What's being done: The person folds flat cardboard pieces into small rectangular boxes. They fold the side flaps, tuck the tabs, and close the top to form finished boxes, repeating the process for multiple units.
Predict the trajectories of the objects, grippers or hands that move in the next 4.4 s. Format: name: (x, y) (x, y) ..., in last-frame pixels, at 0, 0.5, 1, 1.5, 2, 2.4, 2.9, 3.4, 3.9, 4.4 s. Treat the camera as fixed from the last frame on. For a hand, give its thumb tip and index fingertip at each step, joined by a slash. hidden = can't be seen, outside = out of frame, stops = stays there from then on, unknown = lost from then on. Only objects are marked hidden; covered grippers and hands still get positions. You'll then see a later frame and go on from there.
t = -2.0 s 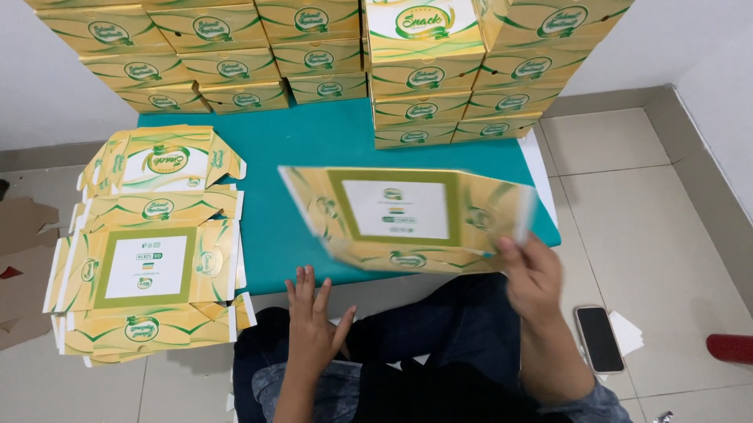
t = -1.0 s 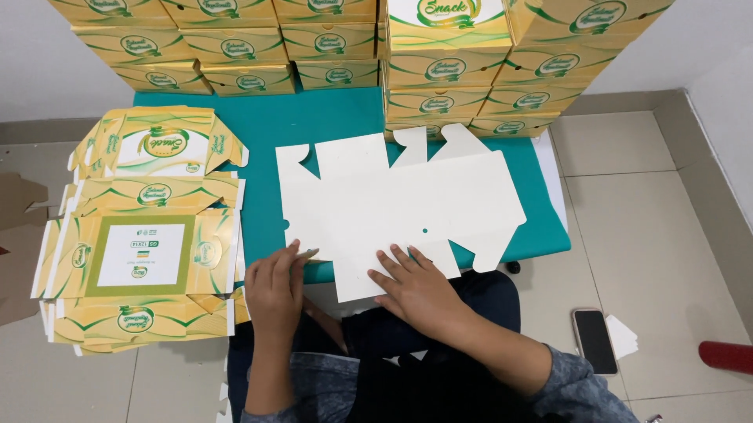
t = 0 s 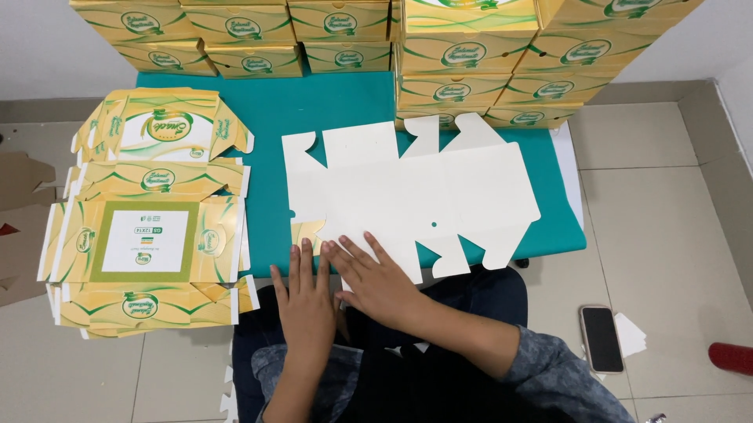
left hand: (337, 289)/(323, 246) (361, 286)/(324, 247) (357, 283)/(335, 244) (374, 285)/(341, 244) (408, 277)/(403, 236) (409, 284)/(414, 241) (409, 280)/(412, 240) (416, 281)/(432, 241) (458, 289)/(454, 244) (452, 285)/(464, 245)
right hand: (343, 294)/(330, 249) (392, 224)/(387, 182) (384, 276)/(373, 237) (380, 283)/(368, 239) (448, 273)/(427, 229) (429, 240)/(422, 201) (436, 277)/(422, 245) (497, 284)/(486, 234) (475, 242)/(483, 211) (474, 259)/(475, 230)

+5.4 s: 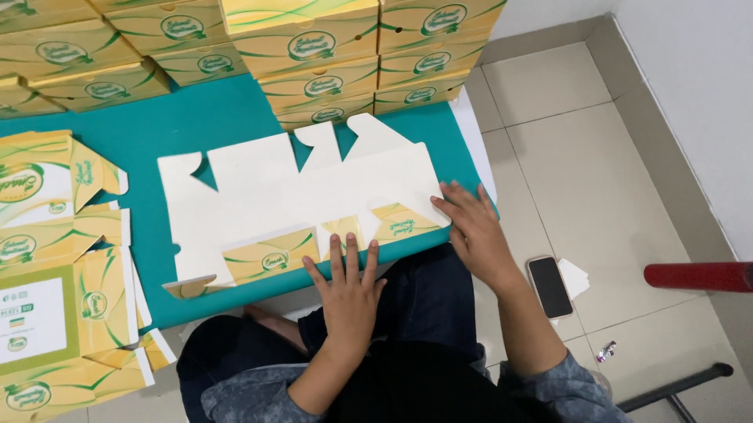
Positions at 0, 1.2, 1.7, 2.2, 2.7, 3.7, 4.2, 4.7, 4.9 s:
yellow and white cardboard snack box: (304, 206) (223, 200) (227, 202) (229, 218) (238, 318) (327, 214) stops
left hand: (382, 277)/(377, 239) (303, 313)/(300, 316) (300, 311)/(295, 316) (276, 339)/(267, 343) outside (229, 291)/(215, 259) (227, 280)/(224, 266) (218, 276)/(206, 262) (214, 279)/(207, 269)
right hand: (451, 225)/(433, 202) (302, 305)/(277, 280) (334, 274)/(316, 241) (335, 284)/(310, 264) (319, 307)/(306, 297) (323, 293)/(331, 251) (265, 267)/(260, 244) (248, 290)/(215, 263) (281, 283)/(244, 255)

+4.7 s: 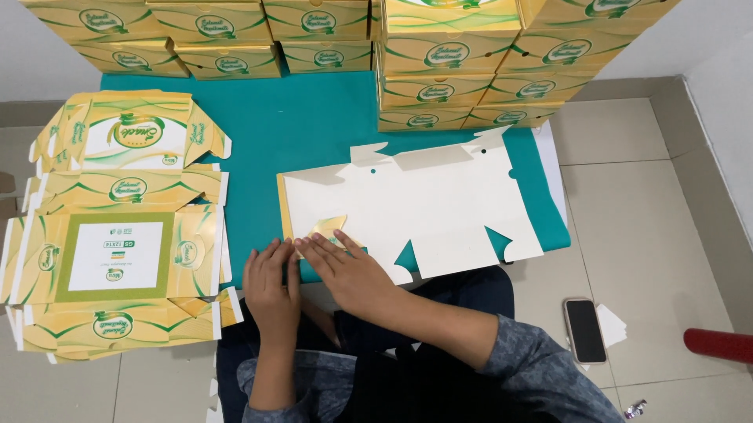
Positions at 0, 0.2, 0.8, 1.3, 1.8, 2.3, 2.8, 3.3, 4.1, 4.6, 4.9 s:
yellow and white cardboard snack box: (408, 208) (407, 209) (406, 208) (408, 208) (403, 204) (403, 204) (402, 201) (389, 204) (384, 203) stops
left hand: (298, 252)/(291, 237) (293, 255)/(291, 244) (289, 254)/(292, 248) (363, 274)/(363, 252) (380, 278)/(364, 242) (382, 278)/(361, 244) (417, 283)/(408, 242) (400, 283)/(389, 242) (409, 278)/(390, 239) (406, 271)/(385, 242) (418, 277)/(391, 239)
right hand: (325, 270)/(301, 240) (355, 269)/(327, 236) (341, 289)/(331, 243) (384, 242)/(382, 204) (389, 264)/(373, 229) (377, 270)/(358, 242) (413, 279)/(398, 233) (439, 234)/(437, 202) (451, 254)/(438, 224) (394, 260)/(381, 235) (468, 243)/(459, 219)

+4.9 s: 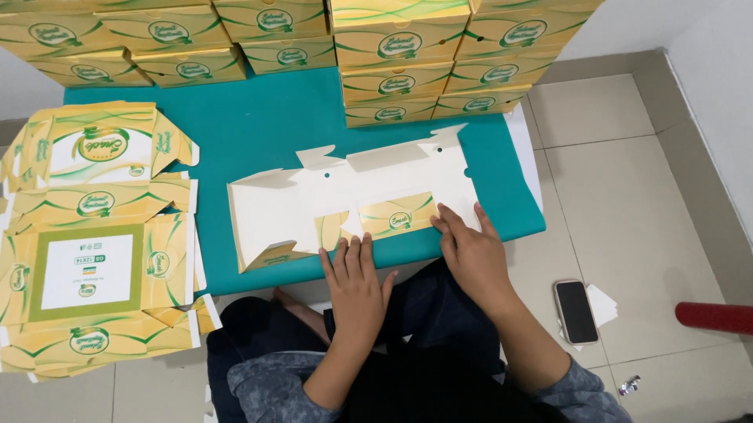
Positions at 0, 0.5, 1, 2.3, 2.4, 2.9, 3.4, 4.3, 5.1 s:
yellow and white cardboard snack box: (358, 200) (358, 198) (354, 202) (347, 196) (344, 197) (337, 198) (336, 198) (336, 190) (332, 194)
left hand: (399, 271)/(369, 235) (449, 270)/(450, 223) (453, 269)/(449, 223) (397, 210)/(402, 197) (398, 212)/(402, 201) (387, 211)/(395, 187) (346, 240)/(337, 225) (378, 225)/(388, 213) (365, 255)/(364, 250)
right hand: (446, 234)/(436, 211) (469, 263)/(466, 212) (480, 246)/(471, 204) (435, 208)/(428, 188) (435, 206)/(427, 188) (419, 214)/(406, 202) (403, 220)/(403, 206) (403, 224)/(404, 213) (438, 202)/(418, 187)

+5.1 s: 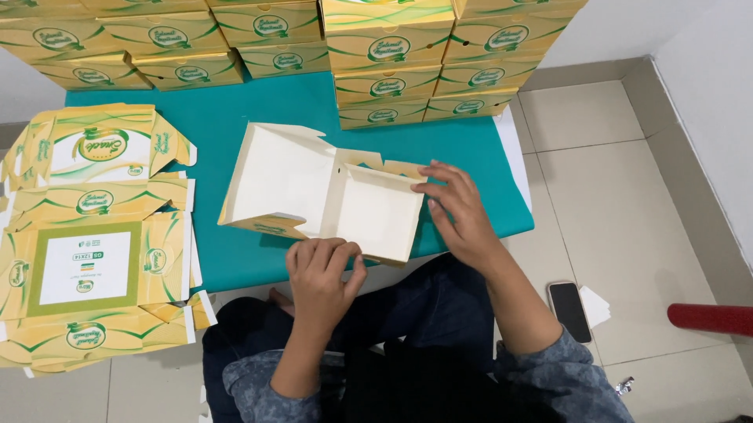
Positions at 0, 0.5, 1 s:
yellow and white cardboard snack box: (326, 192) (308, 182) (316, 206)
left hand: (360, 252)/(358, 247) (305, 262)/(282, 237) (366, 306)/(331, 264)
right hand: (430, 199)/(410, 184) (395, 211)/(374, 194) (375, 240)/(366, 230)

